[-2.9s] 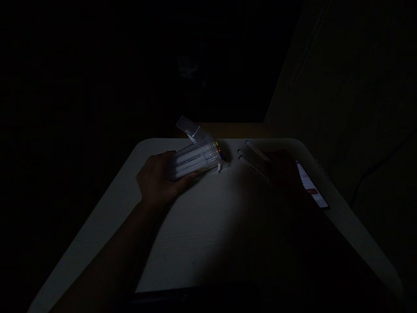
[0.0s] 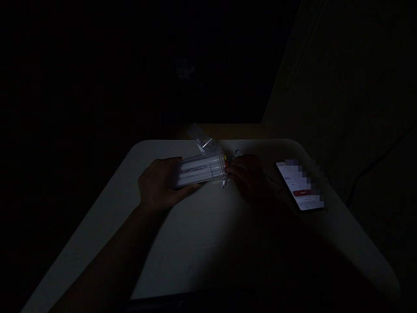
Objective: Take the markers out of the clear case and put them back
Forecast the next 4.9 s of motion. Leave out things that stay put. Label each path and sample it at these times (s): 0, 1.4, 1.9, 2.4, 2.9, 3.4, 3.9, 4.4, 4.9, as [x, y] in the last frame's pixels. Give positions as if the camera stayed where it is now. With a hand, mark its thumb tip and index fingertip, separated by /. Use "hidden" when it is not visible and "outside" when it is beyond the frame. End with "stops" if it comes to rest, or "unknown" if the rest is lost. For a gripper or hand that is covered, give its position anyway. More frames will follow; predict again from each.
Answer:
clear plastic marker case: [199, 170] [198, 167] [199, 168] [199, 169] [197, 168] [197, 169] [190, 161] stops
white marker with purple ends: hidden hidden hidden [202, 174] [213, 170] [223, 169] [242, 157] [235, 178] [246, 173]
left hand: [198, 185]/[183, 160] [197, 183]/[183, 159] [197, 184]/[183, 159] [197, 185]/[184, 159] [197, 184]/[183, 160] [197, 185]/[182, 159] [191, 176]/[172, 156] stops
right hand: [231, 175]/[225, 170] [241, 169]/[236, 163] [234, 177]/[226, 166] [243, 176]/[223, 169] [240, 177]/[229, 168] [237, 175]/[224, 166] [249, 165]/[242, 153] [237, 183]/[229, 175] [243, 177]/[233, 168]

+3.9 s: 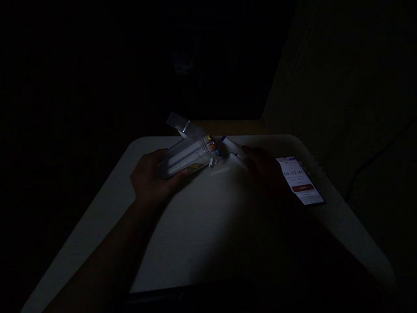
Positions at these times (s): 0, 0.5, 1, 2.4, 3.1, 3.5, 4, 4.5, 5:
clear plastic marker case: [186, 156] [187, 156] [188, 156] [193, 162] [195, 165] [195, 165] [193, 162] [185, 154] [184, 154]
white marker with purple ends: [239, 151] [233, 173] [244, 168] hidden hidden hidden hidden hidden [242, 167]
white marker with orange ends: hidden hidden hidden hidden hidden [202, 161] [207, 163] [226, 153] [228, 172]
left hand: [188, 171]/[168, 151] [187, 171]/[167, 150] [189, 172]/[169, 151] [193, 179]/[176, 154] [194, 181]/[179, 154] [193, 180]/[180, 154] [194, 179]/[177, 153] [185, 169]/[165, 149] [185, 168]/[164, 148]
right hand: [246, 160]/[240, 147] [235, 178]/[227, 170] [240, 172]/[230, 164] [242, 159]/[237, 141] [227, 175]/[217, 166] [229, 169]/[224, 163] [233, 170]/[224, 158] [238, 168]/[232, 152] [231, 179]/[226, 168]

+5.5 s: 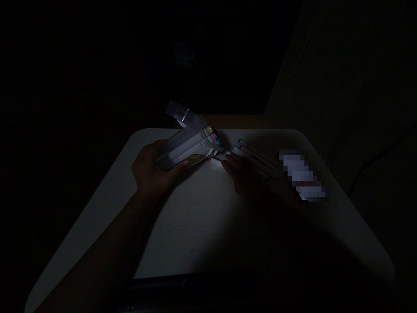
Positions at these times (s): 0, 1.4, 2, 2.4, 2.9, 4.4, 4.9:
clear plastic marker case: [187, 148] [196, 158] [198, 160] [196, 159] [190, 153] stops
white marker with blue-grey ends: [257, 163] hidden hidden hidden hidden hidden [247, 155]
white marker with purple ends: [252, 165] hidden hidden hidden hidden hidden [243, 157]
white marker with yellow ends: hidden hidden hidden [202, 158] [206, 150] [241, 163] [242, 161]
left hand: [188, 163]/[167, 142] [196, 176]/[181, 148] [197, 176]/[184, 149] [197, 176]/[182, 148] [193, 169]/[173, 145] stops
right hand: [235, 174]/[221, 164] [231, 169]/[219, 154] [228, 176]/[218, 169] [229, 170]/[224, 167] [244, 162]/[225, 149] [232, 168]/[240, 148] [238, 165]/[241, 149]

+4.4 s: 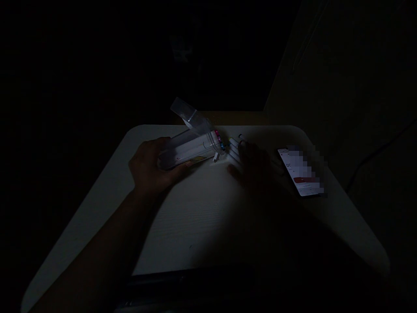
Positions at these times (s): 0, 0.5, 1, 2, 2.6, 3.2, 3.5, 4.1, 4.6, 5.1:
clear plastic marker case: [188, 149] [188, 149] [189, 149] [197, 157] [196, 156] [192, 152] [192, 152] [186, 144] [190, 148] [191, 149]
white marker with pink ends: hidden hidden hidden hidden [203, 157] [214, 155] [215, 154] [248, 132] [251, 144] [249, 148]
left hand: [190, 164]/[169, 139] [191, 164]/[170, 139] [191, 164]/[171, 140] [197, 174]/[184, 146] [196, 173]/[182, 145] [194, 169]/[176, 142] [195, 170]/[176, 142] [188, 159]/[165, 137] [191, 163]/[170, 139] [192, 164]/[172, 140]
right hand: [232, 165]/[241, 144] [238, 162]/[241, 145] [237, 161]/[241, 142] [230, 171]/[219, 160] [232, 168]/[221, 157] [245, 157]/[231, 145] [236, 159]/[233, 148] [262, 146]/[257, 134] [261, 152]/[256, 144] [240, 162]/[245, 143]

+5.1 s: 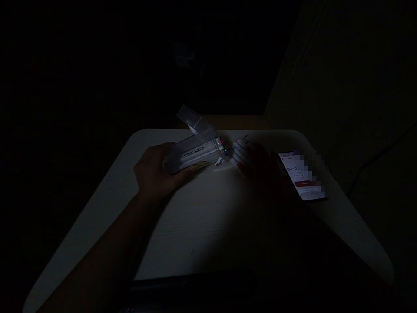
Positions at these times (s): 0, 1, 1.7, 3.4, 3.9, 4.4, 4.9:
clear plastic marker case: [193, 153] [199, 159] [202, 163] [192, 153] stops
white marker with red ends: hidden [203, 157] [204, 161] [258, 146] [259, 149] [261, 152] [262, 155]
left hand: [194, 168]/[175, 145] [200, 177]/[185, 149] [201, 179]/[189, 151] [195, 171]/[176, 146] stops
right hand: [240, 166]/[246, 147] [230, 174]/[218, 158] [229, 176]/[219, 166] [266, 152]/[263, 146] unknown

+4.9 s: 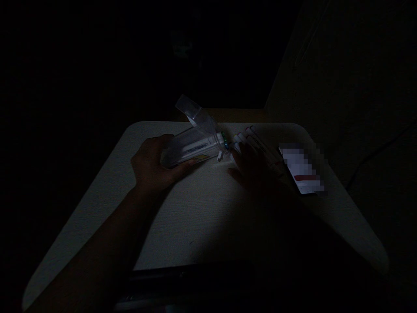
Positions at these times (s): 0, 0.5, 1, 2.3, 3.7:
clear plastic marker case: [191, 146] [197, 154] [201, 157] [199, 155] [188, 146]
white marker with green ends: hidden hidden [204, 153] [210, 151] [243, 135]
left hand: [194, 163]/[173, 137] [198, 171]/[183, 142] [200, 174]/[188, 144] [199, 171]/[186, 143] [192, 162]/[173, 137]
right hand: [229, 170]/[231, 148] [233, 163]/[222, 144] [228, 171]/[219, 159] [228, 169]/[222, 159] [272, 138]/[262, 130]

